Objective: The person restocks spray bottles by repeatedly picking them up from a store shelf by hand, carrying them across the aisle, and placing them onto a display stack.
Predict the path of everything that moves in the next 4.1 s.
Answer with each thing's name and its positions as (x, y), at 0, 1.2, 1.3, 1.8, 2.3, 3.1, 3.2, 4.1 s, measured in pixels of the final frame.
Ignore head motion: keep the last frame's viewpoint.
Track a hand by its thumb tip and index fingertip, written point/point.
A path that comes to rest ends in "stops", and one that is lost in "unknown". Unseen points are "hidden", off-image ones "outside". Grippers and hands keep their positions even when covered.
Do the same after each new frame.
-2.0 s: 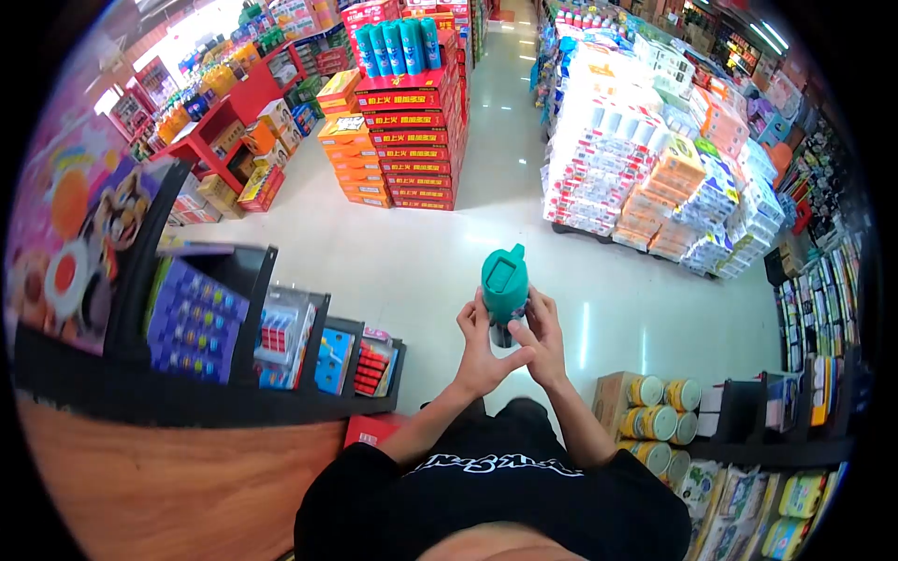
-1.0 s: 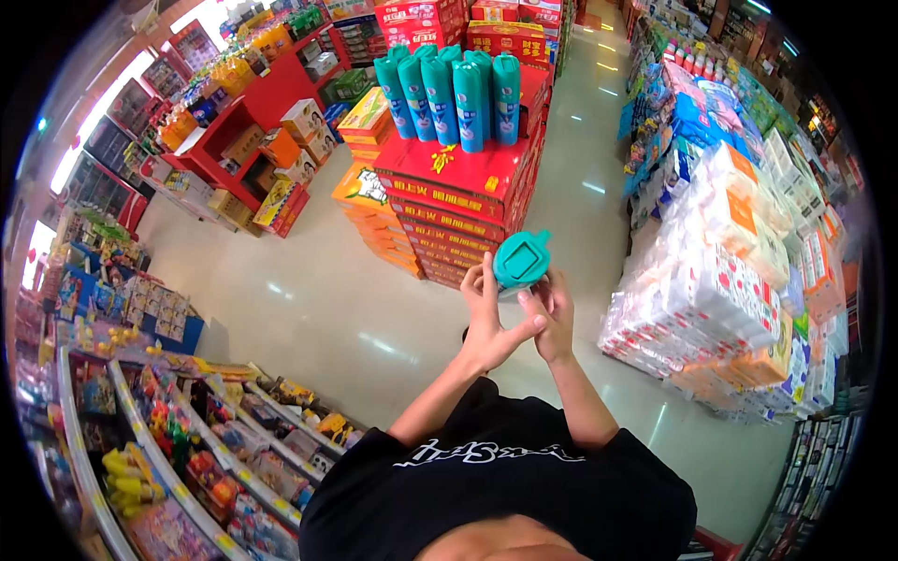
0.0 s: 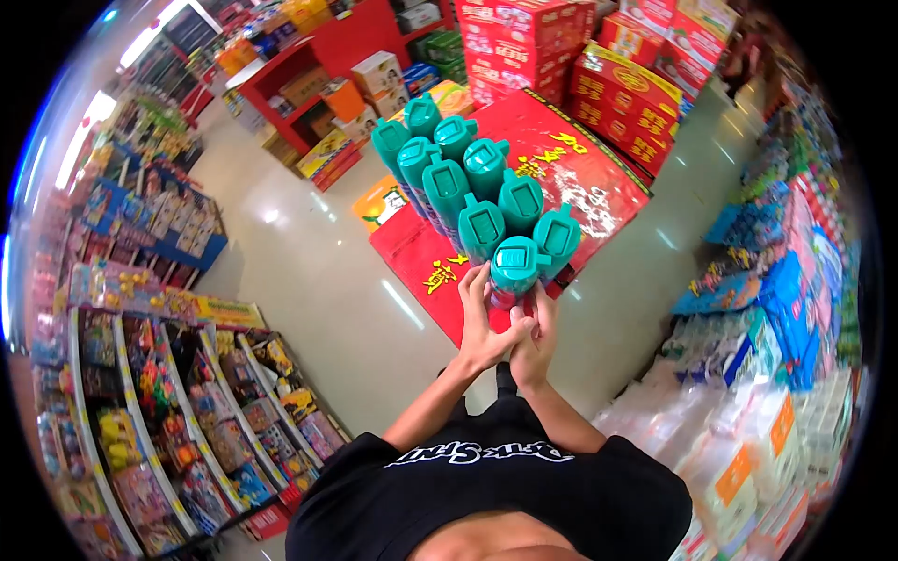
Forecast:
left hand: (529, 321)/(488, 261) outside/(303, 553) outside outside outside outside outside outside/(169, 558)
right hand: (516, 311)/(533, 281) outside/(299, 557) outside outside outside outside outside (172, 560)/(170, 552)

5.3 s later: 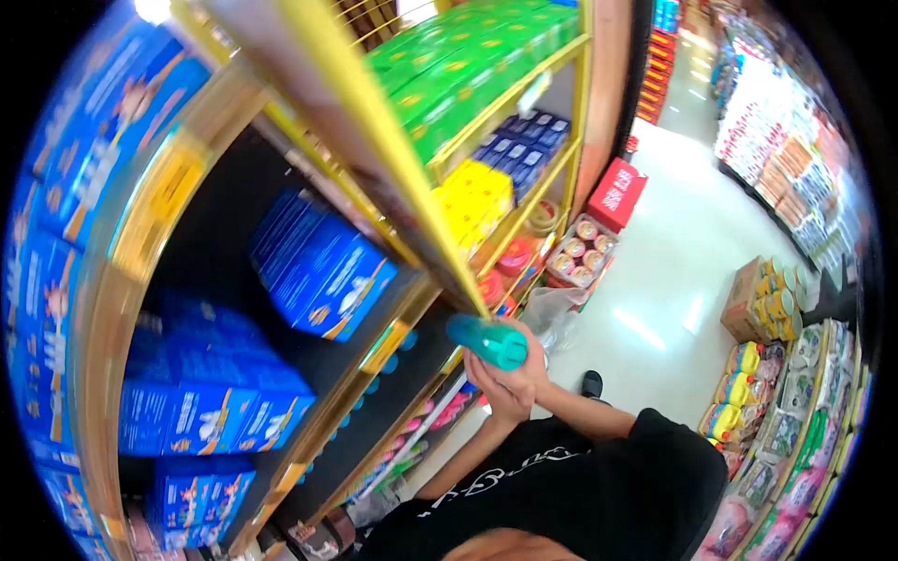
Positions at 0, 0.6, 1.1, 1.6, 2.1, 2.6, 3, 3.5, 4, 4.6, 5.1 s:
teal-capped blue spray bottle: (487, 341) (714, 243) (723, 141) (727, 99) (700, 58) (669, 21) (646, 3) (633, 1) stops
left hand: (534, 387)/(471, 356) (741, 287)/(709, 244) (753, 165)/(720, 136) (745, 115)/(722, 89) (721, 65)/(698, 50) (684, 25)/(662, 16) (660, 10)/outside (647, 3)/outside (643, 1)/outside (648, 4)/outside (657, 20)/(641, 21)
right hand: (482, 361)/(496, 325) (718, 248)/(728, 237) (730, 138)/(732, 134) (734, 93)/(731, 93) (706, 52)/(704, 54) (672, 16)/(671, 16) outside outside outside (638, 2)/(640, 2) (646, 18)/(639, 18)

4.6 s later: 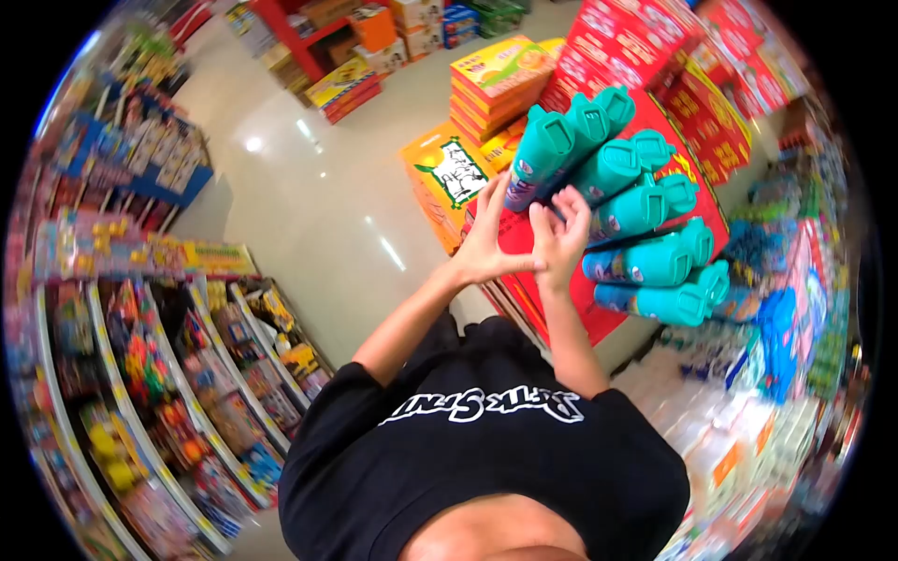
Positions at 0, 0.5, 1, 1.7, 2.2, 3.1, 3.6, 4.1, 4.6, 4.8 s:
teal-capped blue spray bottle: hidden hidden hidden hidden hidden (160, 556) (154, 539) (167, 559) outside outside
left hand: (541, 274)/(502, 175) (426, 428)/(371, 391) outside outside outside outside (158, 532)/(155, 525) (160, 532)/(154, 525) outside/(183, 560) outside
right hand: (533, 209)/(562, 191) (374, 411)/(367, 384) outside outside outside outside (156, 530)/(154, 524) (155, 536)/(150, 529) outside outside

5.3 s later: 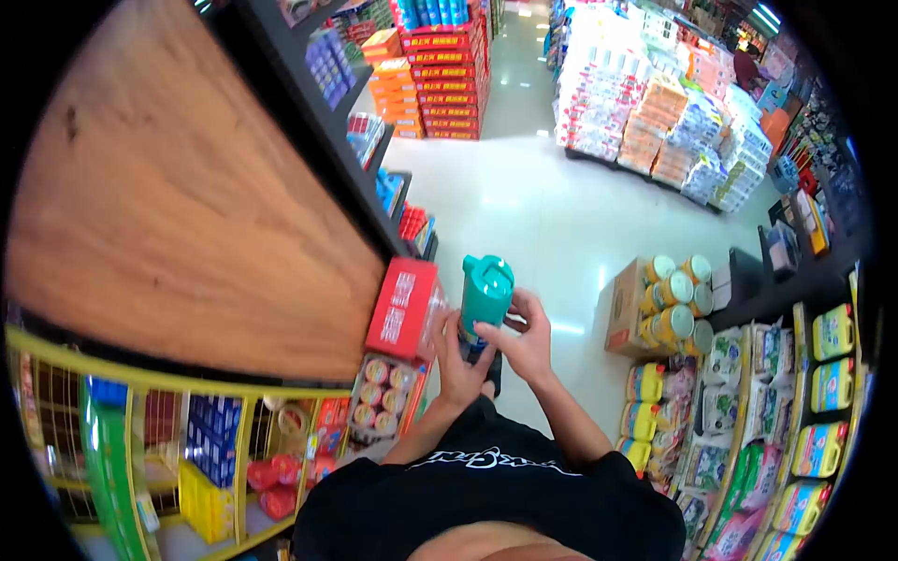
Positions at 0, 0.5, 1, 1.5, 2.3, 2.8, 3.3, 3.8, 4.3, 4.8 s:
teal-capped blue spray bottle: (484, 300) (530, 118) (507, 51) (467, 20) (434, 3) (418, 4) stops
left hand: (488, 344)/(455, 309) (533, 165)/(508, 127) (519, 76)/(494, 64) (475, 35)/(457, 27) (445, 9)/(428, 4) (426, 5)/(410, 4) (423, 8)/(409, 8) (439, 15)/(426, 13) (453, 29)/(437, 30) (504, 79)/(496, 82)
right hand: (478, 328)/(506, 291) (527, 130)/(541, 126) (508, 56)/(516, 56) (466, 21)/(473, 18) outside (420, 3)/(424, 0) (416, 5)/(421, 1) (430, 10)/(431, 7) (446, 27)/(433, 29) (514, 79)/(496, 88)

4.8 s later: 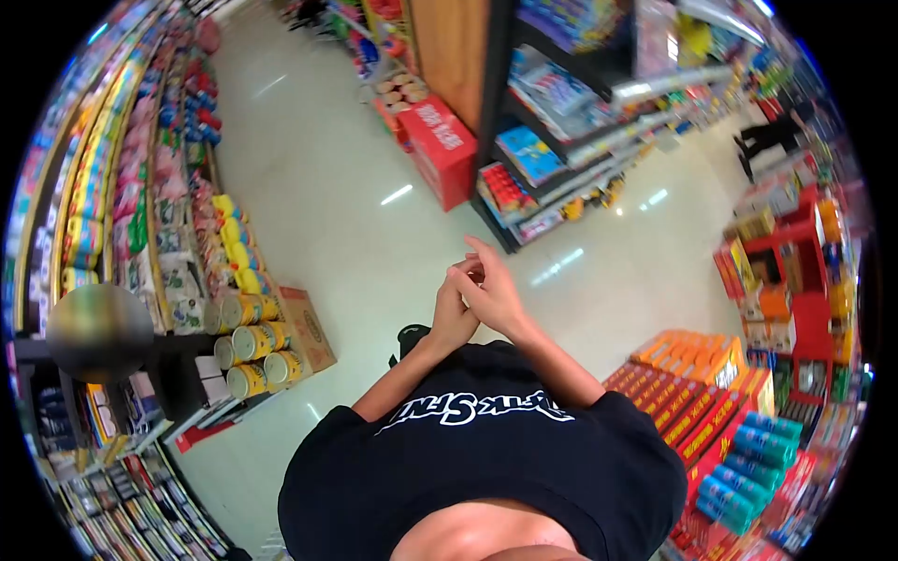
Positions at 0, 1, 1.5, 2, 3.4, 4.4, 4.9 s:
teal-capped blue spray bottle: hidden hidden outside outside outside (307, 5) (324, 51)
left hand: (489, 294)/(485, 263) (240, 117)/(234, 111) (226, 70)/(228, 68) (271, 15)/(275, 15) outside (284, 33)/(310, 6) (296, 72)/(338, 46)
right hand: (454, 275)/(467, 242) (224, 117)/(226, 111) (223, 66)/(235, 58) (265, 10)/(278, 5) outside (290, 4)/(297, 8) (321, 38)/(308, 54)

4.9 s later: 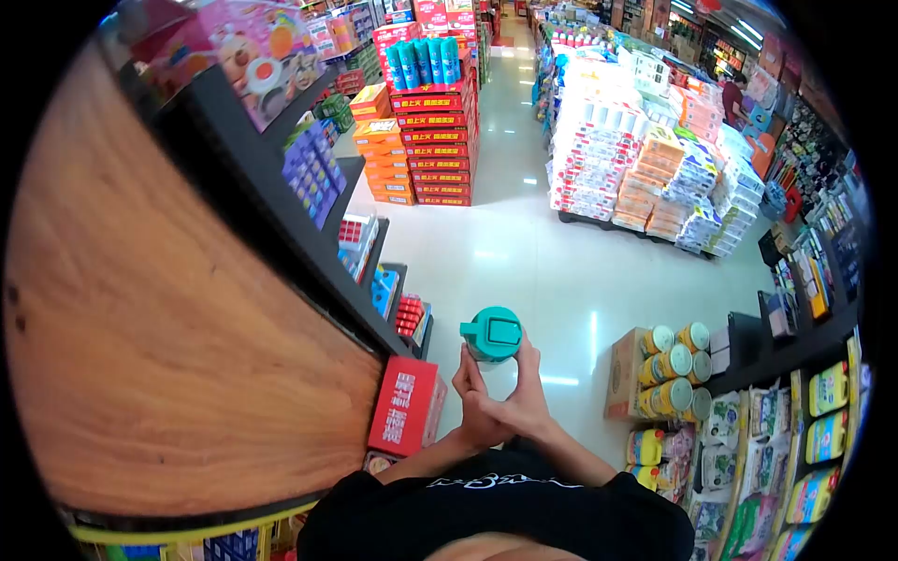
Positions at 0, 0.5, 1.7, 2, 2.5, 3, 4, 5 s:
teal-capped blue spray bottle: (492, 337) (518, 143) (436, 45) (425, 37) (410, 40) (411, 40) (423, 44) hidden
left hand: (525, 401)/(469, 354) (544, 209)/(502, 175) (450, 75)/(428, 68) (437, 59)/(421, 55) (423, 72)/(409, 63) (424, 73)/(411, 64) (440, 101)/(422, 105) (557, 285)/(551, 292)
right hand: (473, 395)/(517, 323) (510, 191)/(527, 152) (434, 66)/(440, 61) (425, 59)/(433, 55) (410, 58)/(421, 54) (412, 60)/(424, 55) (430, 98)/(418, 99) (581, 292)/(556, 307)

